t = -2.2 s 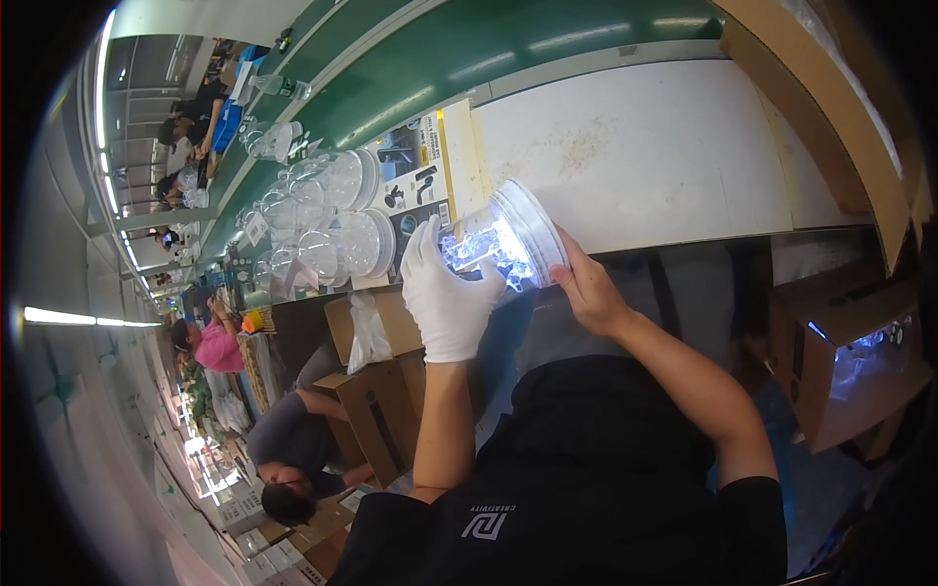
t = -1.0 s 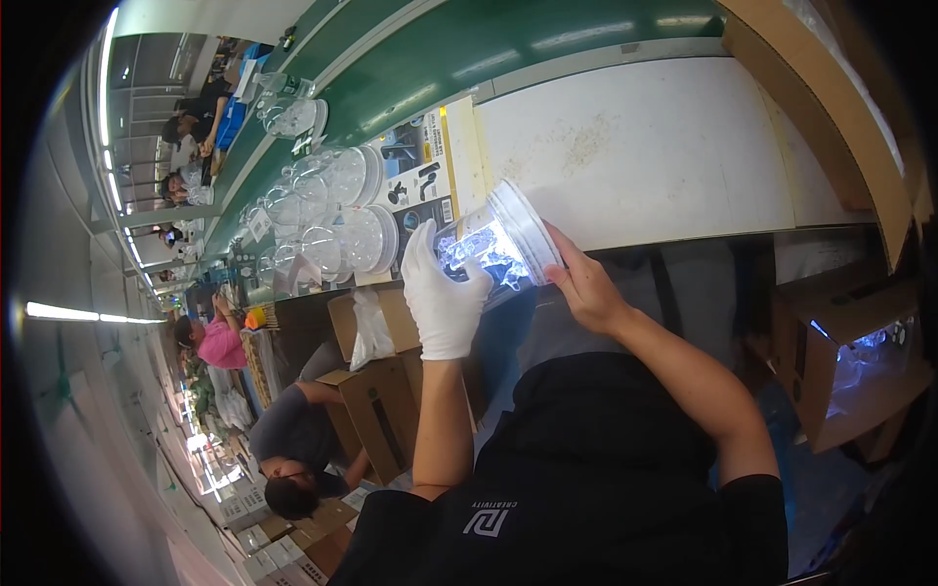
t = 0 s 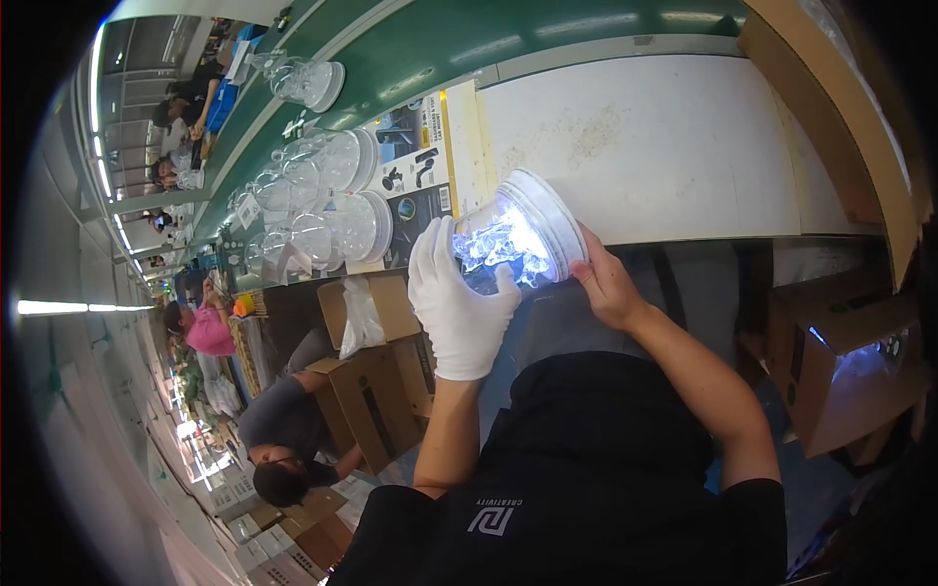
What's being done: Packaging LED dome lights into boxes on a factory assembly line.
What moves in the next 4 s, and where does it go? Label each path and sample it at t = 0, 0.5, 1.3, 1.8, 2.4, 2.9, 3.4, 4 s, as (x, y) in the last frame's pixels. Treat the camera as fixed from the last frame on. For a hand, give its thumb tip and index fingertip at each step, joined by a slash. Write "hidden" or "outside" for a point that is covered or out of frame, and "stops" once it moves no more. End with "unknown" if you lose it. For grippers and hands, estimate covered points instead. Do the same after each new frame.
left hand: (497, 270)/(446, 219) (494, 266)/(438, 225) (504, 310)/(463, 231) (512, 328)/(480, 252) unknown
right hand: (572, 258)/(568, 216) (568, 262)/(561, 219) (588, 244)/(583, 204) (556, 259)/(580, 179) (559, 262)/(573, 191) (563, 256)/(574, 206) (561, 260)/(576, 210) (583, 249)/(577, 210)

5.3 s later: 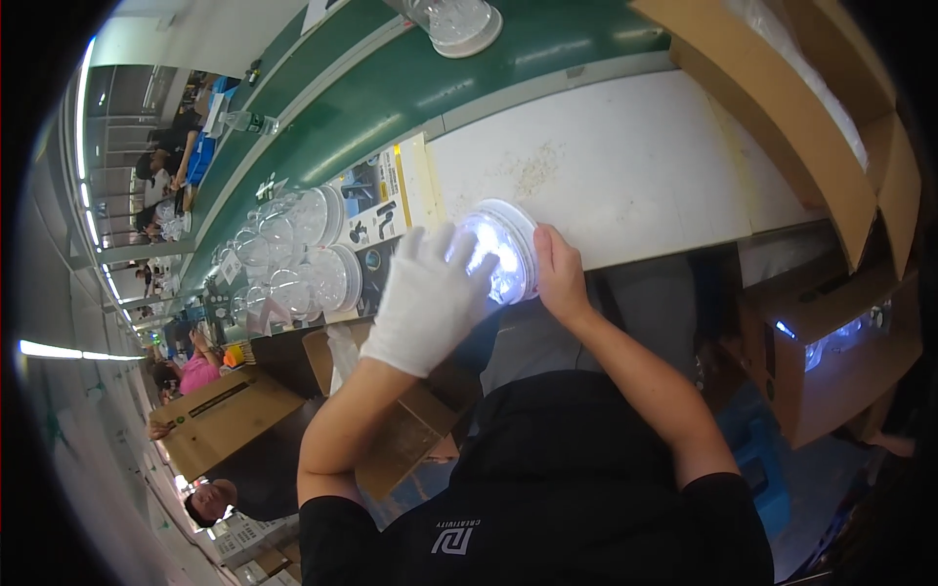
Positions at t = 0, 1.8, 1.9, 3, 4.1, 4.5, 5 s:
clear LED dome light with white base and green tag: (487, 256) (423, 239) (425, 238) (442, 242) (339, 197) stops
clear LED dome light with white base and green tag: (457, 23) (457, 23) (457, 23) (505, 5) (492, 204) (509, 194) (516, 193)
left hand: (482, 294)/(492, 264) (346, 223)/(349, 226) (346, 223)/(349, 226) (402, 222)/(396, 226) (306, 176)/(299, 179) (462, 198)/(451, 157) (511, 167)/(510, 135)
right hand: (541, 230)/(532, 231) outside outside outside (519, 167)/(518, 138) (555, 248)/(576, 165) (550, 251)/(577, 176)

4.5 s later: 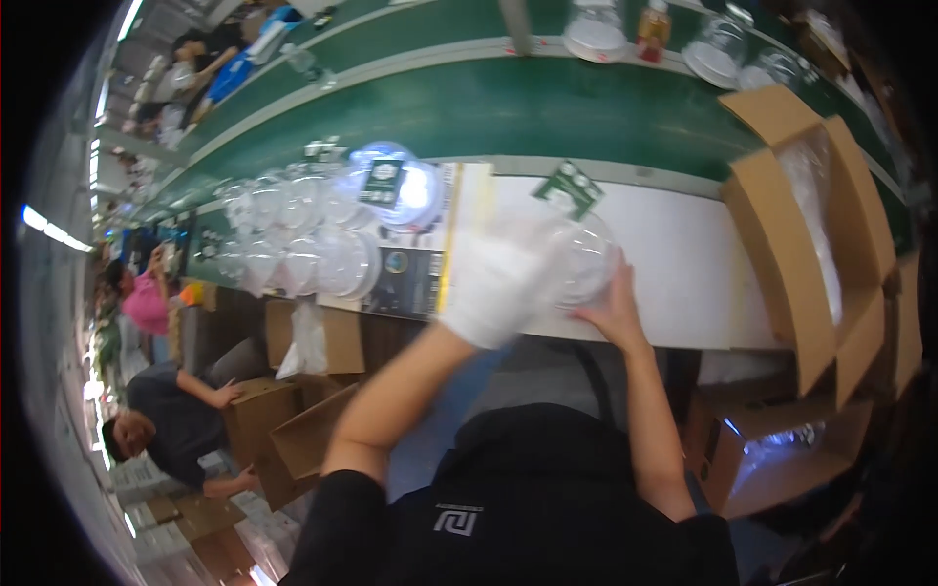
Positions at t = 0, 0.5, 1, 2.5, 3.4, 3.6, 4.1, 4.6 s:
clear LED dome light with white base and green tag: (577, 261) (575, 258) (567, 257) (579, 243) (582, 267) (771, 240) hidden hidden
long open cardboard box: (312, 434) (312, 434) (312, 434) (339, 438) (352, 456) (413, 505) (574, 437) (515, 390)
left hand: (559, 258)/(570, 223) (592, 241)/(603, 216) (537, 235)/(552, 216) (399, 414)/(396, 420) (267, 530)/(280, 519) (291, 518)/(307, 501) (849, 308)/(784, 283) (516, 321)/(532, 292)
right hand: (574, 310)/(618, 248) (567, 310)/(616, 257) (566, 308)/(613, 261) (579, 295)/(623, 257) (614, 206)/(632, 186) (828, 142)/(829, 110) unknown

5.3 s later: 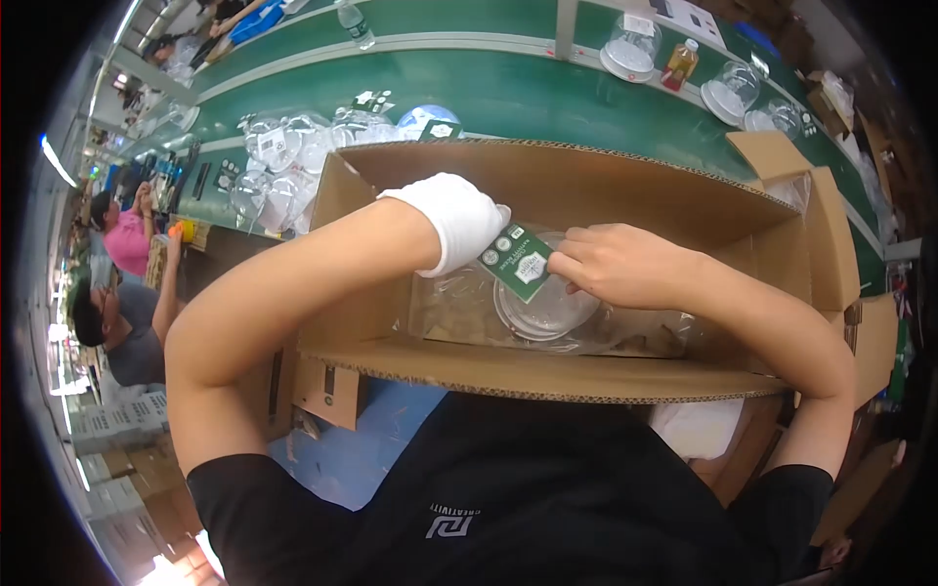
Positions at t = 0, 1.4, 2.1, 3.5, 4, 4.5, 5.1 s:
clear LED dome light with white base and green tag: (545, 289) (519, 269) (762, 86) (739, 38) (792, 141) (726, 135) (661, 166)
left hand: (462, 240)/(496, 215) (372, 210)/(370, 218) unknown
right hand: (574, 293)/(575, 273) (604, 373)/(568, 309) (809, 201)/(738, 154) (841, 193)/(775, 142) (817, 183)/(752, 161) (782, 184)/(720, 176) (771, 202)/(701, 199)

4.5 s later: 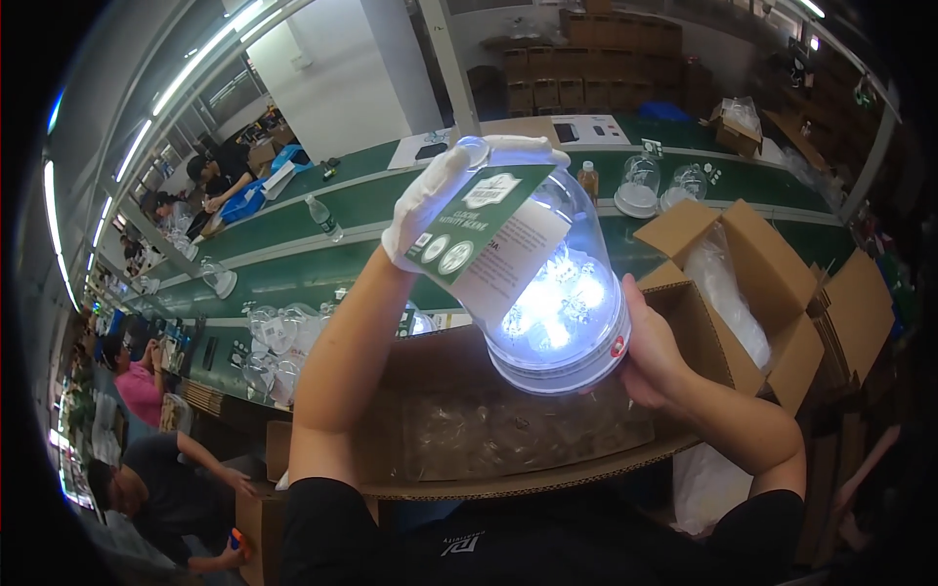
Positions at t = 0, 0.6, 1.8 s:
clear LED dome light with white base and green tag: (539, 278) (503, 318) (424, 428)
left hand: (449, 146)/(542, 143) (393, 216)/(432, 222) (412, 422)/(392, 419)
right hand: (628, 274)/(581, 295) (616, 296)/(569, 320) (503, 413)/(486, 407)

